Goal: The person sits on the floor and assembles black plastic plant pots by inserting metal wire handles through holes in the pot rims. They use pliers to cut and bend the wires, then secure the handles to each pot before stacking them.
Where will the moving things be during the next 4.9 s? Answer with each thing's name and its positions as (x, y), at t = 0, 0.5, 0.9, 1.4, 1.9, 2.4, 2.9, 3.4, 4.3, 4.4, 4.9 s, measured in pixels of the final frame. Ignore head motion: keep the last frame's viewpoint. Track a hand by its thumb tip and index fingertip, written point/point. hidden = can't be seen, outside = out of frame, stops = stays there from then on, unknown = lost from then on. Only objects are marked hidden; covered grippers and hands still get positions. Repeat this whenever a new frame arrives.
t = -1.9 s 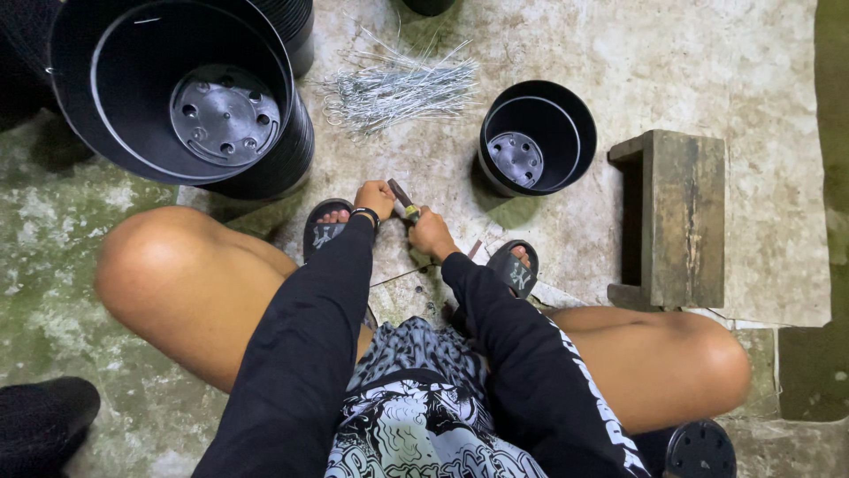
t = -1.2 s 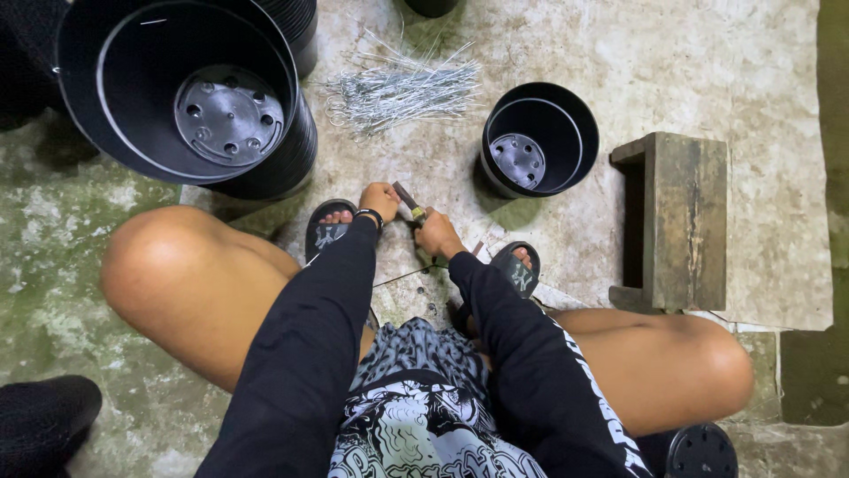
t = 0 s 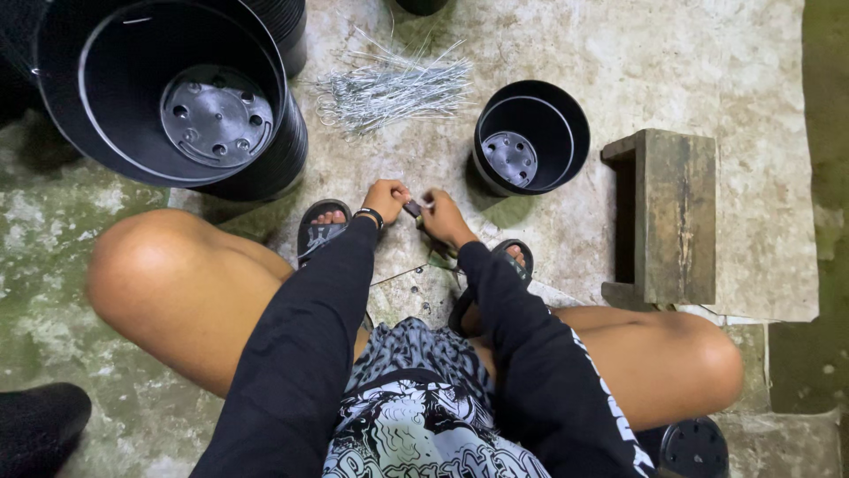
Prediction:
thin metal wire: (406, 198) (418, 190) (421, 190) (420, 190) (416, 195) (414, 199) stops
right hand: (411, 200)/(416, 187) (413, 184)/(415, 184) (422, 177)/(426, 179) (418, 185)/(422, 182) (410, 193)/(411, 188) (412, 195)/(414, 192) (413, 199)/(413, 195) (411, 206)/(413, 200) (401, 202)/(414, 202) (401, 197)/(415, 200) (407, 198)/(417, 210)

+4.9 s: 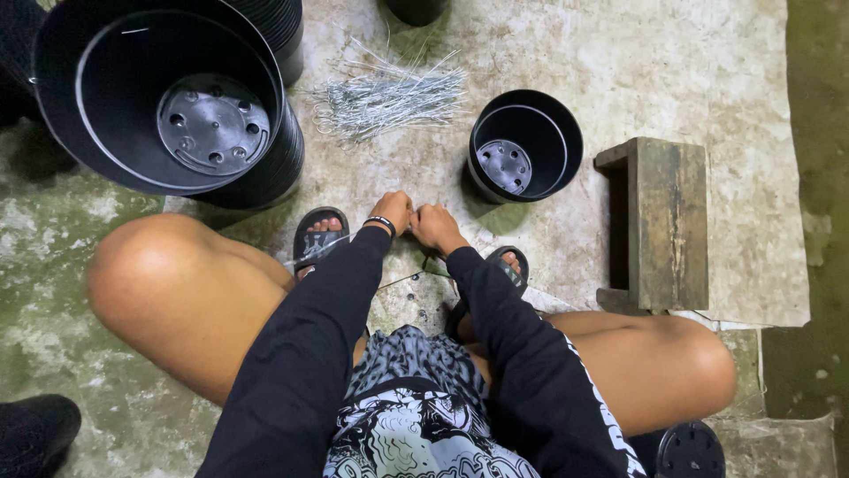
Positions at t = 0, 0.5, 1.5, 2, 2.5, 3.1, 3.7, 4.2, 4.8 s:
thin metal wire: (411, 212) (408, 214) (419, 130) (403, 95) (416, 127) (415, 132) (408, 131) (417, 123) (421, 128)
left hand: (412, 209)/(413, 208) (412, 211)/(410, 208) (400, 85)/(410, 83) (410, 53)/(408, 36) (424, 83)/(423, 67) (424, 88)/(424, 72) (422, 100)/(421, 96) (428, 98)/(430, 86) (425, 102)/(419, 95)
right hand: (403, 206)/(413, 217) (401, 206)/(414, 215) (415, 152)/(414, 176) (403, 181)/(404, 183) (427, 109)/(425, 107) (419, 115)/(425, 119) (428, 115)/(437, 118) (426, 111)/(430, 108) (424, 113)/(428, 116)

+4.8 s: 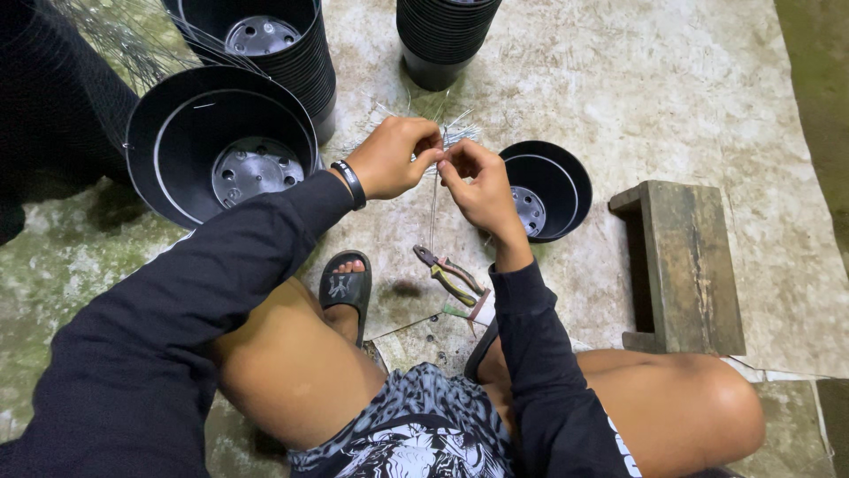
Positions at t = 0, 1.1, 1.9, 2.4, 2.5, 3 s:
thin metal wire: (436, 177) (436, 167) (450, 162) (456, 182) (457, 184) (465, 197)
left hand: (439, 154)/(434, 148) (432, 159)/(426, 154) (450, 153)/(447, 154) (462, 179)/(459, 181) (461, 183)/(458, 184) (472, 200)/(470, 190)
right hand: (439, 163)/(443, 166) (440, 169)/(445, 171) (459, 156)/(458, 145) (469, 168)/(466, 161) (467, 170)/(463, 161) (491, 198)/(488, 189)

